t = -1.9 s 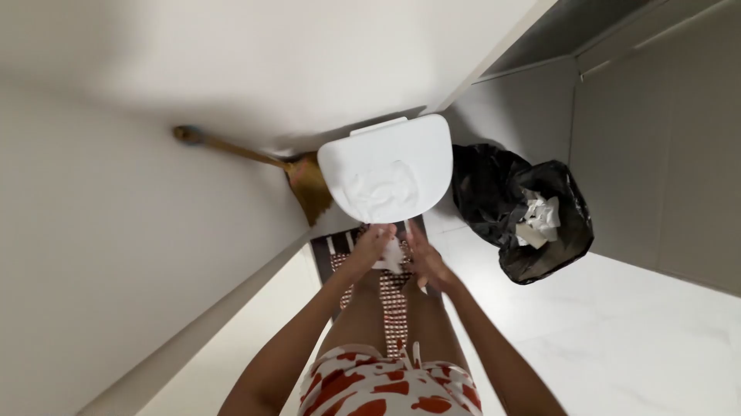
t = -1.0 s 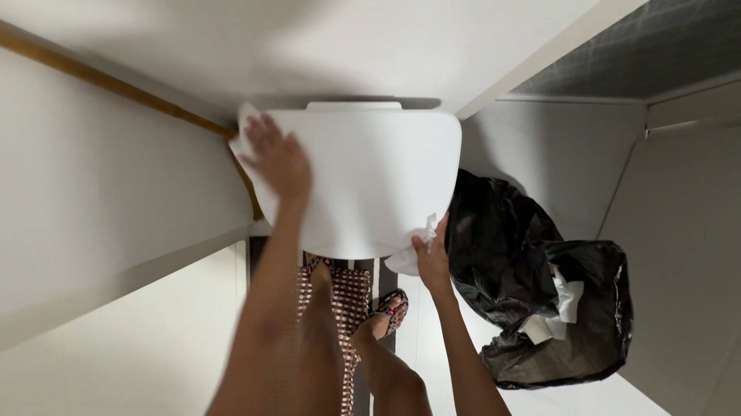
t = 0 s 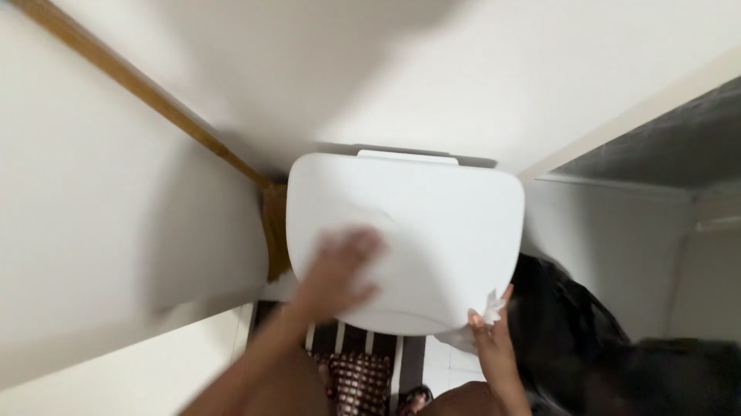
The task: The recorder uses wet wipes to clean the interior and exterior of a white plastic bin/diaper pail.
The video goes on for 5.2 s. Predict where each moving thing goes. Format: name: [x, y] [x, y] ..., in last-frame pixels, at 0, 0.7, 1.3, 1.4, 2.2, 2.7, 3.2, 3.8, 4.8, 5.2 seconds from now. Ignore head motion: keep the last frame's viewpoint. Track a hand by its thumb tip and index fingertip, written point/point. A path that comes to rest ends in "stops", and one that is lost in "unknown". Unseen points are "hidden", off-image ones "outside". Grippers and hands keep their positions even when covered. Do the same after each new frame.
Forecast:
white plastic bin with hinged lid: [405, 240] [405, 240] [405, 240] [405, 240] [407, 202] [399, 183] [391, 171] [395, 173] [404, 171] [406, 170]
white wet wipe: [361, 231] [363, 211] [417, 308] [381, 289] [348, 152] [431, 33] [480, 123] [446, 137] [487, 85] [477, 146]
white wet wipe: [477, 321] [451, 287] [479, 292] [477, 300] [524, 183] [514, 168] [500, 164] [494, 166] [487, 164] [495, 171]
left hand: [376, 284]/[380, 241] [358, 241]/[365, 210] [426, 347]/[446, 329] [354, 292]/[373, 291] [363, 173]/[371, 133] [440, 80]/[469, 55] [452, 147]/[479, 131] [433, 150]/[434, 149] [459, 101]/[468, 92] [474, 154]/[478, 154]
right hand: [470, 314]/[503, 286] [464, 272]/[490, 248] [469, 302]/[472, 270] [468, 300]/[475, 275] [536, 188]/[571, 128] [527, 182]/[549, 121] [515, 178]/[536, 126] [511, 178]/[547, 131] [504, 182]/[543, 131] [509, 182]/[541, 132]

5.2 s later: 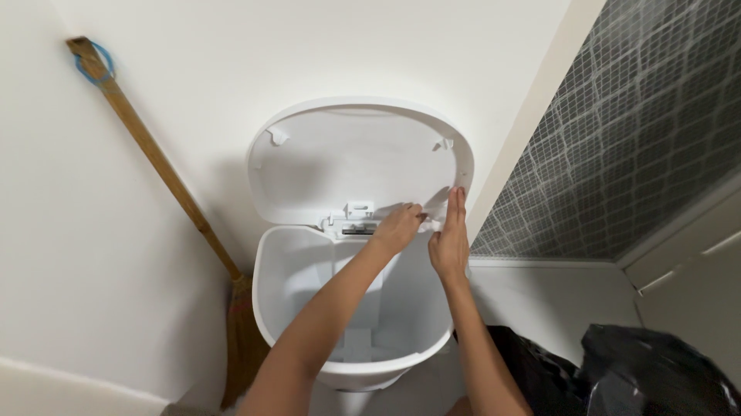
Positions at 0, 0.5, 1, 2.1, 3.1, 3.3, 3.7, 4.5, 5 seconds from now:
white wet wipe: [417, 215] [402, 225] [404, 208] [388, 212] [408, 189] [394, 210] [408, 213] [398, 219] [343, 205]
left hand: [416, 221]/[419, 221] [408, 218]/[403, 218] [408, 231]/[409, 224] [378, 223]/[380, 222] [406, 196]/[413, 192] [392, 199]/[392, 190] [390, 218]/[396, 212] [373, 229]/[385, 226] [348, 218]/[350, 219]
right hand: [448, 234]/[457, 188] [447, 237]/[454, 188] [441, 231]/[452, 187] [438, 228]/[464, 187] [438, 226]/[463, 185] [444, 224]/[468, 182] [444, 222]/[467, 181] [444, 224]/[465, 181] [437, 220]/[463, 177]

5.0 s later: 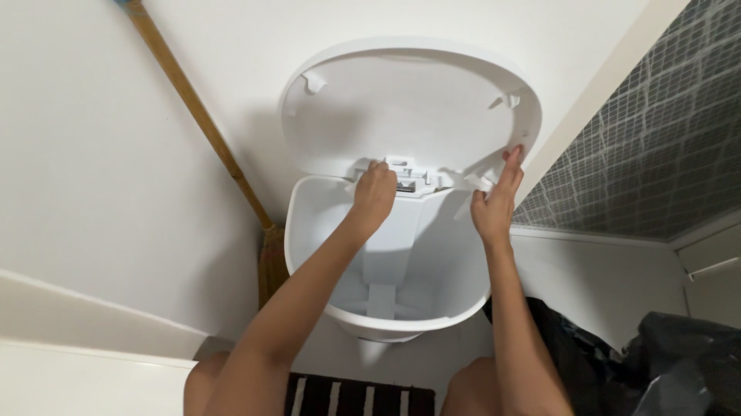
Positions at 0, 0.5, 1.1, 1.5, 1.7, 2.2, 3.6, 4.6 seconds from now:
white wet wipe: [380, 165] [380, 173] [404, 176] [419, 178] [415, 182] [431, 188] [440, 177] [454, 167]
left hand: [384, 180]/[386, 181] [369, 172]/[378, 166] [393, 185]/[391, 186] [411, 189]/[411, 188] [401, 193]/[401, 195] [410, 206]/[419, 200] [418, 191]/[424, 187] [446, 191]/[453, 171]

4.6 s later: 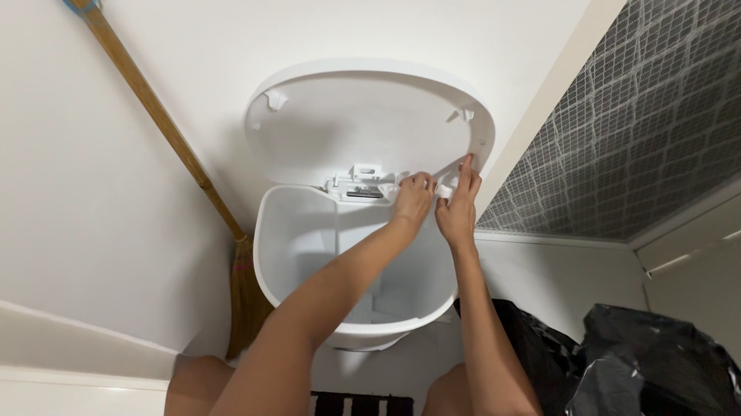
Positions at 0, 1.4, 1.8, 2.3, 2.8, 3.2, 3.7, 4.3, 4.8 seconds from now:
white plastic bin with hinged lid: [364, 205] [364, 210] [362, 213] [364, 213] [359, 209] [350, 208] [345, 213] [348, 210] [345, 216]
white wet wipe: [421, 179] [405, 209] [390, 227] [396, 224] [331, 226] [286, 215] [287, 234] [306, 338] [386, 334]
white wet wipe: [445, 192] [443, 196] [441, 201] [441, 201] [441, 196] [422, 208] [417, 214] stops
left hand: [415, 202]/[421, 183] [389, 226]/[404, 213] [371, 248]/[368, 247] [377, 235]/[381, 233] [322, 231]/[324, 232] [287, 238]/[292, 217] [284, 263]/[288, 225] [307, 323]/[304, 324] [378, 345]/[390, 339]
right hand: [446, 199]/[473, 154] [451, 206]/[471, 158] [449, 204]/[472, 159] [447, 204]/[470, 159] [448, 192]/[455, 158] [428, 209]/[449, 161] [424, 214]/[447, 164] [422, 207]/[451, 162] [420, 210]/[440, 161]

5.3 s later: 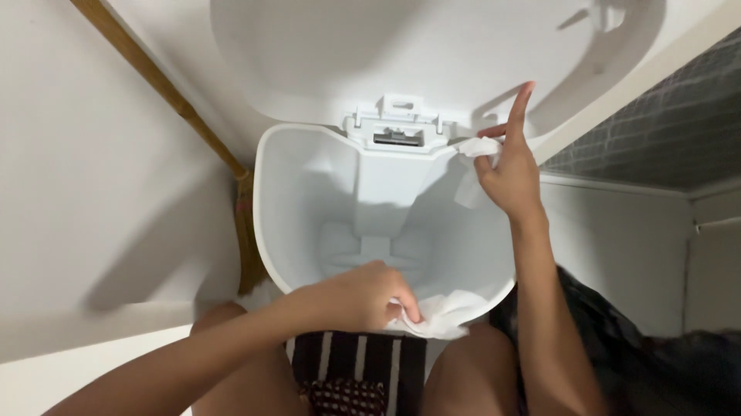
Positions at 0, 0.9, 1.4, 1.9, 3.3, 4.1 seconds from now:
white plastic bin with hinged lid: [399, 159] [414, 139] [415, 147] [385, 156] [388, 174] [388, 174]
white wet wipe: [442, 314] [269, 27] [377, 113] [480, 133] [651, 245] hidden
white wet wipe: [477, 156] [482, 152] [487, 150] [523, 142] hidden outside
left hand: [400, 313]/[422, 322] [282, 69]/[288, 57] [375, 120]/[372, 110] [468, 123]/[480, 118] [648, 225]/[656, 214] [678, 412]/outside
right hand: [485, 157]/[539, 83] [490, 150]/[550, 76] [490, 156]/[542, 83] [529, 146]/[559, 98] [540, 171]/[558, 133] outside

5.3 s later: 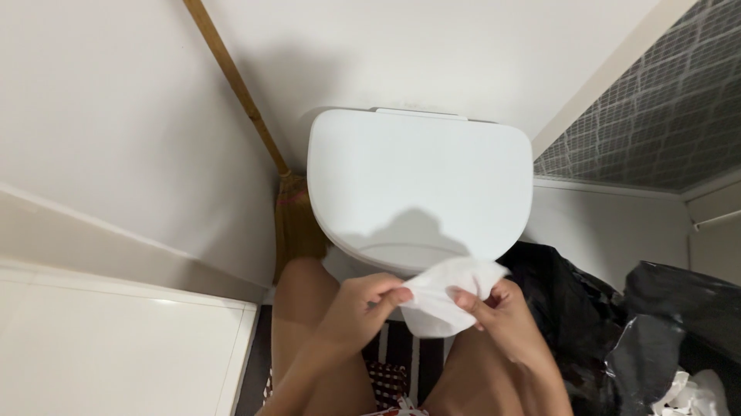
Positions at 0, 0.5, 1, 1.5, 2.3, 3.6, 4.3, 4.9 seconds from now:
white plastic bin with hinged lid: [419, 191] [419, 191] [419, 191] [447, 176] [447, 176] [430, 276] [422, 338] [422, 338]
white wet wipe: [449, 295] [379, 207] [333, 205] [416, 47] [539, 105] [289, 199] [423, 201] [350, 220]
left hand: [407, 293]/[410, 291] [404, 230]/[388, 202] [325, 221]/[324, 197] [438, 72]/[422, 31] [516, 137]/[536, 123] [281, 204]/[283, 191] [400, 192]/[411, 194] [360, 232]/[350, 216]
right hand: [456, 294]/[455, 295] [479, 257]/[511, 228] [495, 259]/[524, 231] [573, 74]/[576, 57] [570, 119]/[606, 57] [540, 262]/[545, 261] [515, 284]/[551, 249] [518, 272]/[555, 239]

